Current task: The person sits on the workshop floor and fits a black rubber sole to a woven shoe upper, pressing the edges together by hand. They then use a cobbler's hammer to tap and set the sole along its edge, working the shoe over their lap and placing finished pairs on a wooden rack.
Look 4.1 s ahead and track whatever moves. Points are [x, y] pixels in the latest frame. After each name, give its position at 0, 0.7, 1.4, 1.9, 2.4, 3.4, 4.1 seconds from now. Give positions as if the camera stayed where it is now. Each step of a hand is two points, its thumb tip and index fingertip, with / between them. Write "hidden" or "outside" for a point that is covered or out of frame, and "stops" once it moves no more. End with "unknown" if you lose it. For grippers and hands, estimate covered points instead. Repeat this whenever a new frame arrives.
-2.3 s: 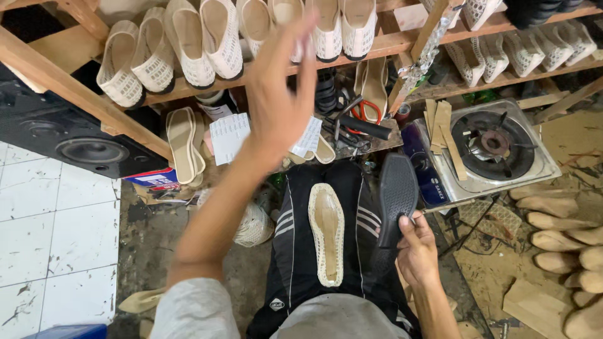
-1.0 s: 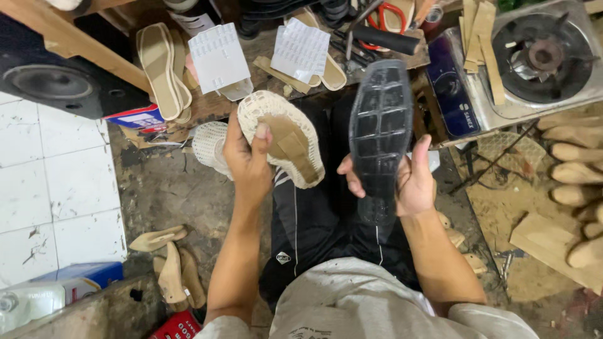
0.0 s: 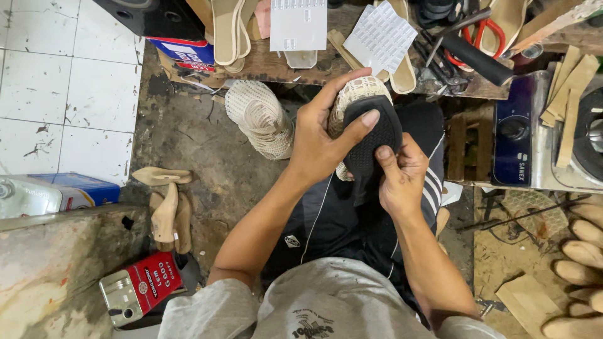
black rubber sole: [371, 143] [369, 142] [364, 146] [323, 145] [322, 137] [314, 131] [334, 118]
cream woven shoe upper on wooden last: [352, 108] [351, 108] [349, 111] [327, 111] [329, 111] [323, 109] [322, 129]
left hand: [372, 117]/[368, 73] [370, 113]/[366, 81] [362, 115]/[363, 86] [308, 100]/[312, 79] [307, 99]/[310, 79] [318, 121]/[295, 80] [309, 89]/[312, 72]
right hand: [382, 149]/[380, 145] [379, 148]/[379, 147] [370, 150]/[371, 155] [334, 159]/[333, 169] [334, 146]/[340, 161] [331, 149]/[337, 150] [345, 122]/[344, 129]

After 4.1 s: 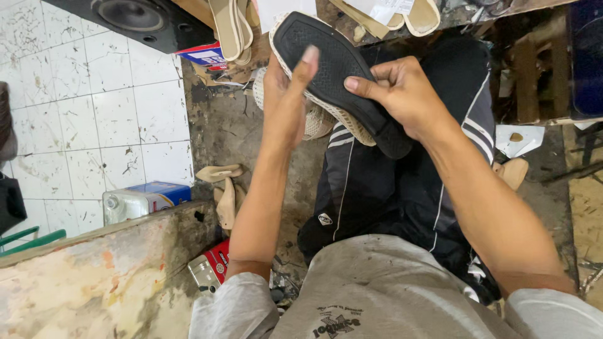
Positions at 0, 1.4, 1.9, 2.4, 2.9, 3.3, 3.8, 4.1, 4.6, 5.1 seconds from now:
black rubber sole: [337, 83] [415, 142] [418, 185] [417, 175] [416, 166] [411, 188] [408, 202] [422, 135] [393, 156] [384, 134]
cream woven shoe upper on wooden last: [325, 99] [404, 119] [418, 153] [418, 151] [417, 143] [412, 158] [410, 166] [421, 97] [410, 118] [384, 110]
left hand: [300, 59]/[304, 39] [355, 171]/[340, 150] [409, 181]/[400, 155] [408, 175]/[398, 153] [406, 173]/[395, 152] [418, 182]/[405, 121] [429, 184]/[422, 133] [430, 147]/[416, 91] [402, 166]/[402, 118] [362, 143]/[358, 106]
right hand: [349, 84]/[353, 92] [451, 158]/[479, 123] [428, 186]/[452, 151] [427, 179]/[447, 147] [422, 170]/[452, 111] [428, 199]/[464, 108] [415, 213]/[475, 134] [417, 145]/[452, 118] [406, 159]/[421, 140] [392, 147]/[416, 108]

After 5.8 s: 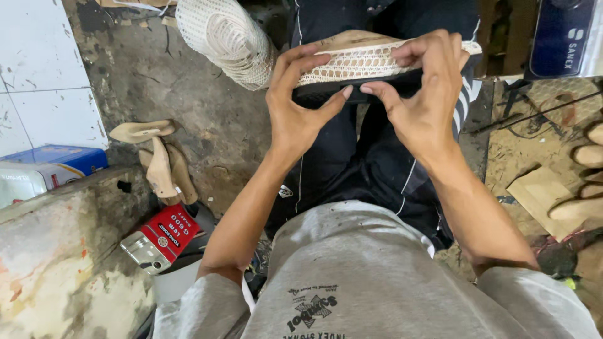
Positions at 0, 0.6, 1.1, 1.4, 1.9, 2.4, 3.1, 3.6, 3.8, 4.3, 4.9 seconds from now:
black rubber sole: [363, 89] [383, 96] [390, 88] [378, 89] [383, 88] [371, 90] [362, 97] [346, 112] [349, 102] [381, 83] [351, 126]
cream woven shoe upper on wooden last: [366, 61] [373, 70] [361, 64] [344, 63] [342, 71] [332, 73] [329, 76] [349, 77] [349, 71] [377, 50] [367, 90]
left hand: [345, 91]/[326, 57] [386, 104]/[393, 48] [388, 97]/[390, 47] [413, 90]/[415, 38] [423, 90]/[429, 38] [406, 86]/[410, 44] [401, 96]/[393, 59] [439, 90]/[447, 54] [445, 81]/[452, 35] [381, 100]/[352, 35] [361, 134]/[357, 85]
right hand: [364, 90]/[391, 62] [406, 102]/[413, 91] [411, 95]/[430, 76] [423, 84]/[431, 78] [438, 84]/[444, 73] [423, 75]/[427, 54] [427, 83]/[424, 61] [418, 43]/[419, 21] [447, 43]/[455, 7] [384, 106]/[449, 46] [370, 124]/[386, 113]

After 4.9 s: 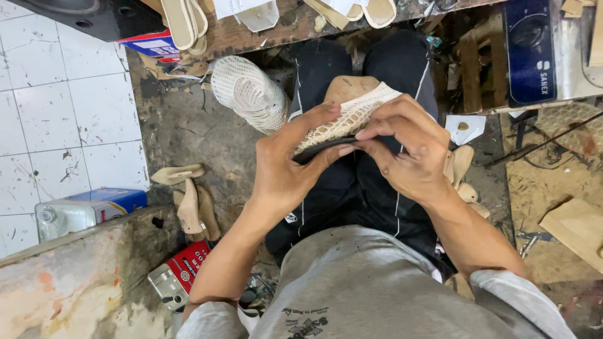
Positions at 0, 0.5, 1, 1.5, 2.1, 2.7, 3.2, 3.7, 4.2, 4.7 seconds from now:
black rubber sole: [337, 144] [345, 140] [340, 128] [332, 139] [357, 137] [360, 133] [368, 130] [371, 128] [364, 124] [355, 133]
cream woven shoe upper on wooden last: [347, 115] [353, 111] [348, 105] [349, 109] [342, 113] [354, 109] [358, 105] [358, 104] [355, 100] [354, 106]
left hand: [345, 150]/[335, 109] [345, 144]/[337, 115] [327, 133]/[318, 108] [329, 147]/[325, 117] [346, 149]/[348, 132] [355, 140]/[351, 132] [368, 138]/[360, 129] [372, 129]/[358, 126] [359, 134]/[353, 120] [348, 138]/[338, 135]
right hand: [357, 144]/[366, 132] [355, 145]/[376, 121] [340, 137]/[352, 116] [337, 142]/[342, 133] [384, 145]/[390, 119] [391, 141]/[392, 122] [404, 135]/[402, 124] [394, 135]/[394, 98] [388, 129]/[386, 95] [368, 136]/[382, 126]

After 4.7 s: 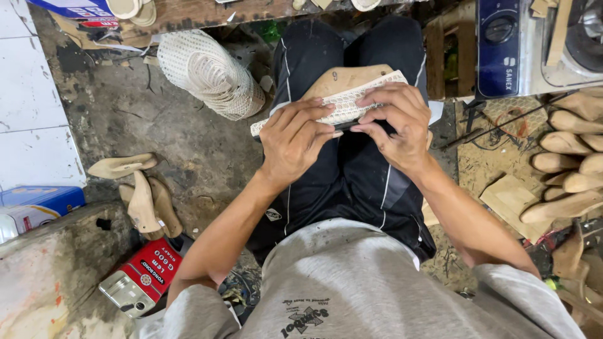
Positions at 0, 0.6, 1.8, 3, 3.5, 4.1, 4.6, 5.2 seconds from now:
black rubber sole: [339, 127] [339, 121] [325, 125] [342, 125] [344, 107] [312, 127] [282, 103] [335, 134]
cream woven shoe upper on wooden last: [339, 98] [338, 93] [336, 99] [329, 100] [334, 86] [317, 101] [282, 100] [316, 145]
left hand: [332, 132]/[323, 130] [336, 124]/[327, 121] [316, 130]/[307, 126] [368, 126]/[359, 90] [372, 109]/[366, 74] [281, 131]/[249, 91] [209, 38]/[263, 20] [294, 60]/[330, 53]
right hand: [352, 129]/[367, 120] [347, 121]/[358, 99] [331, 128]/[338, 117] [378, 126]/[383, 91] [386, 107]/[388, 71] [360, 145]/[357, 85] outside [483, 53]/[494, 43]

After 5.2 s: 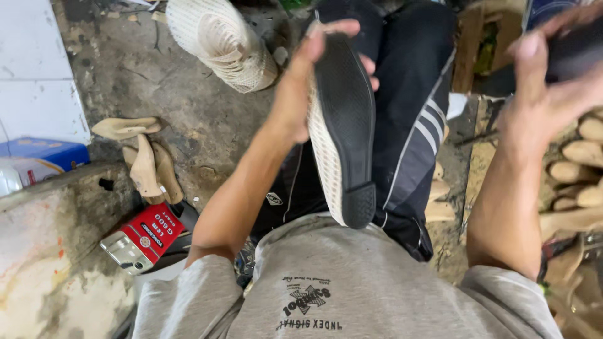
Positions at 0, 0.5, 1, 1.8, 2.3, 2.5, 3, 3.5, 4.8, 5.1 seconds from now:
black rubber sole: [347, 127] [373, 155] [377, 151] [380, 136] [380, 134] [382, 138] [393, 116] [439, 136] [416, 193] [402, 192]
cream woven shoe upper on wooden last: [325, 137] [349, 156] [351, 158] [355, 148] [355, 145] [356, 150] [361, 130] [400, 123] [382, 139] [377, 137]
cobbler's hammer with black handle: [556, 61] [435, 170] [448, 141] [443, 129] [455, 109] [448, 96] [474, 116] [477, 207] [486, 241] [522, 227]
left hand: [310, 38]/[353, 33] [376, 71]/[395, 95] [371, 58]/[397, 100] [369, 57]/[395, 100] [370, 57]/[398, 99] [370, 64]/[396, 102] [386, 17]/[425, 64] [466, 39]/[495, 86] [441, 148]/[445, 170] [424, 158]/[441, 167]
right hand: [532, 51]/[546, 40] [423, 157]/[413, 139] [409, 137]/[404, 123] [422, 121]/[418, 113] [413, 108]/[414, 94] [406, 90]/[408, 75] [463, 113]/[459, 87] [475, 206]/[489, 174] [451, 232]/[461, 213] [442, 217]/[443, 193]

